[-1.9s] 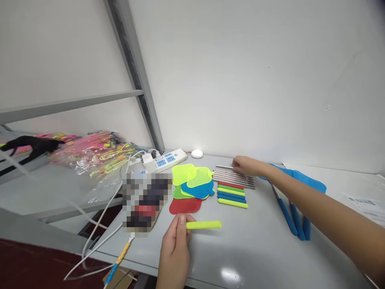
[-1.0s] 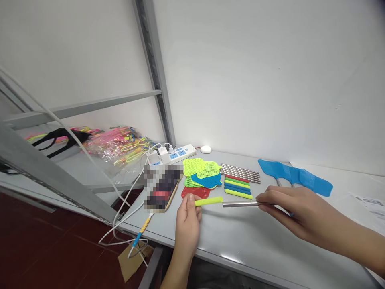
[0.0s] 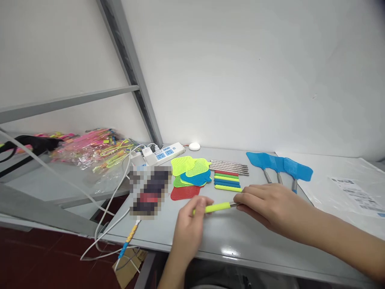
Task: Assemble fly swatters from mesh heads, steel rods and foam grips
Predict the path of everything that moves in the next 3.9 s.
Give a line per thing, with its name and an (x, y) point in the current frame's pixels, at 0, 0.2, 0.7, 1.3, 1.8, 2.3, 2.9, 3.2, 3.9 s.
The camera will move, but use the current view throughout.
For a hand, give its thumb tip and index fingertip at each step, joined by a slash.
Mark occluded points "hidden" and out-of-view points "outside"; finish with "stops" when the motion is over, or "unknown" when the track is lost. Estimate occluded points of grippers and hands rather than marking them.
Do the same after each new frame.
neon yellow foam grip: (214, 208) (210, 206) (219, 208) (197, 215) (173, 200) (178, 201) (225, 221) (233, 229) (244, 229)
telescopic steel rod: (235, 204) (236, 203) (233, 209) (212, 209) (175, 181) (184, 181) (244, 202) (258, 218) (264, 220)
neon yellow mesh swatter head: (181, 165) (181, 165) (181, 165) (181, 165) (180, 167) (187, 157) (296, 191) (308, 207) (302, 206)
left hand: (200, 197)/(209, 204) (176, 181)/(202, 183) (205, 179)/(229, 195) (197, 199)/(199, 214) (176, 197)/(183, 199) (181, 197)/(187, 198) (235, 218)/(239, 218) (246, 232)/(246, 233) (258, 229)/(256, 245)
right hand: (245, 206)/(239, 205) (243, 207)/(237, 203) (246, 211)/(233, 209) (217, 210)/(225, 215) (181, 160)/(184, 155) (186, 159)/(189, 156) (283, 199)/(280, 210) (294, 210)/(285, 213) (289, 213)/(289, 227)

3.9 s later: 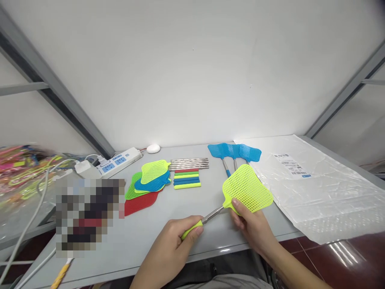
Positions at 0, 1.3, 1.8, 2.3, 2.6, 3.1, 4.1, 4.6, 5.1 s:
neon yellow foam grip: (192, 230) hidden outside outside outside (130, 284) (95, 257) (119, 246) (164, 233)
telescopic steel rod: (212, 214) (224, 235) (241, 232) (227, 243) (269, 227) (265, 231) (276, 210) (292, 231) (295, 218)
neon yellow mesh swatter head: (247, 189) (263, 210) (302, 205) (339, 214) (380, 184) outside outside hidden hidden
left hand: (203, 227)/(204, 242) (217, 247)/(212, 255) (213, 252)/(211, 261) (178, 269)/outside (223, 256)/(219, 267) (181, 266)/outside (159, 221)/(152, 241) (177, 221)/(172, 237) (155, 222)/(152, 239)
right hand: (233, 200)/(235, 213) (229, 222)/(235, 230) (217, 233)/(236, 253) (254, 213)/(271, 237) (231, 222)/(243, 250) (279, 198)/(289, 231) (287, 184)/(298, 211) (235, 213)/(247, 236) (259, 203)/(268, 224)

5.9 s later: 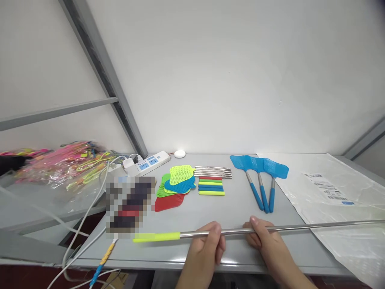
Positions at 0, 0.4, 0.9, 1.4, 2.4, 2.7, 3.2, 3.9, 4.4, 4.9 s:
neon yellow foam grip: (157, 237) (138, 220) (134, 211) (124, 213) (141, 214) (162, 211) (200, 210) (144, 206) (138, 212) (164, 207)
telescopic steel rod: (283, 229) (278, 230) (249, 215) (241, 216) (265, 218) (276, 218) (298, 217) (229, 212) (224, 214) (236, 213)
neon yellow mesh swatter head: hidden outside outside outside (378, 224) outside outside (347, 213) (342, 211) (352, 218)
left hand: (220, 223)/(219, 248) (190, 212)/(182, 237) (171, 202)/(170, 224) (148, 203)/(158, 213) (161, 206)/(174, 213) (180, 204)/(192, 211) (218, 202)/(230, 205) (147, 199)/(155, 200) (135, 206)/(140, 208) (163, 200)/(170, 205)
right hand: (250, 217)/(262, 240) (268, 216)/(278, 241) (283, 201)/(297, 227) (285, 202)/(297, 230) (294, 206)/(302, 227) (296, 205)/(303, 227) (294, 205)/(298, 226) (297, 203)/(298, 226) (300, 204)/(277, 200) (303, 206)/(278, 201)

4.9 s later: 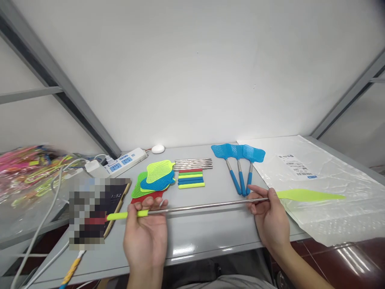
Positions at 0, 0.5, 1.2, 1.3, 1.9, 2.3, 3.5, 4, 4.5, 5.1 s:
neon yellow foam grip: (127, 214) (144, 205) (121, 214) (123, 214) (152, 211) (187, 204) (250, 184) (244, 182) (241, 182) (237, 182)
telescopic steel rod: (211, 206) (214, 200) (194, 201) (195, 201) (210, 200) (218, 199) (239, 158) (234, 162) (232, 163) (230, 163)
neon yellow mesh swatter head: (308, 195) (300, 195) (271, 188) (274, 188) (274, 190) (258, 192) (230, 138) (228, 146) stops
left hand: (132, 205)/(139, 209) (152, 196)/(158, 201) (130, 208)/(128, 216) (132, 206)/(131, 216) (167, 198)/(174, 210) (198, 194)/(207, 198) (204, 210)/(208, 203) (172, 207)/(175, 206) stops
right hand: (272, 188)/(251, 187) (266, 187)/(245, 184) (266, 187)/(255, 189) (267, 187)/(256, 189) (264, 189)/(247, 188) (247, 194)/(231, 191) (238, 159)/(240, 154) (230, 169)/(233, 164) unknown

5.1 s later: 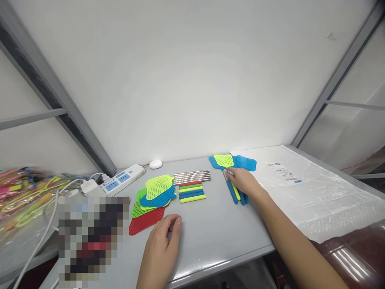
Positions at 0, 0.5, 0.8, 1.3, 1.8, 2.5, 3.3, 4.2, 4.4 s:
left hand: (180, 221)/(180, 220) (197, 213)/(197, 212) (243, 208)/(242, 187) (244, 203)/(240, 180) (245, 210)/(238, 187) (238, 199)/(238, 185) (238, 199)/(238, 189) (192, 200)/(194, 191) (185, 201)/(189, 196)
right hand: (229, 174)/(227, 170) (240, 183)/(236, 182) (244, 191)/(240, 183) (241, 198)/(237, 179) (241, 200)/(235, 182) (240, 193)/(237, 181) (245, 187)/(242, 190) (243, 184)/(242, 186) (231, 182)/(230, 184)

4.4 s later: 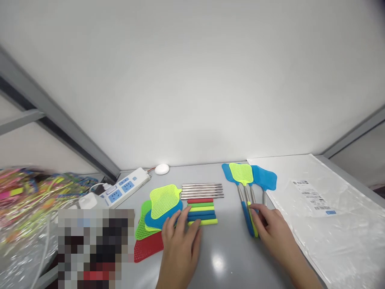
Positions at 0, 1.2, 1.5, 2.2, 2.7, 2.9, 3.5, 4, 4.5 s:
neon yellow foam grip: (203, 222) (207, 237) (209, 237) (194, 238) (188, 255) (187, 254) (188, 263) (191, 267) (202, 268)
telescopic steel rod: (202, 185) (199, 179) (205, 173) (230, 242) (224, 249) (219, 257) (216, 258) (219, 264) (219, 267)
left hand: (195, 231)/(200, 223) (205, 241)/(200, 240) (208, 242)/(203, 244) (183, 254)/(189, 242) (175, 270)/(184, 265) (174, 271)/(183, 264) (174, 282)/(184, 273) (177, 286)/(187, 278) (190, 286)/(200, 274)
right hand: (251, 212)/(248, 209) (204, 178)/(203, 179) (212, 179)/(211, 175) (242, 246)/(237, 246) (239, 254)/(233, 254) (236, 259)/(230, 261) (237, 257)/(227, 262) (239, 260)/(229, 263) (233, 266)/(220, 266)

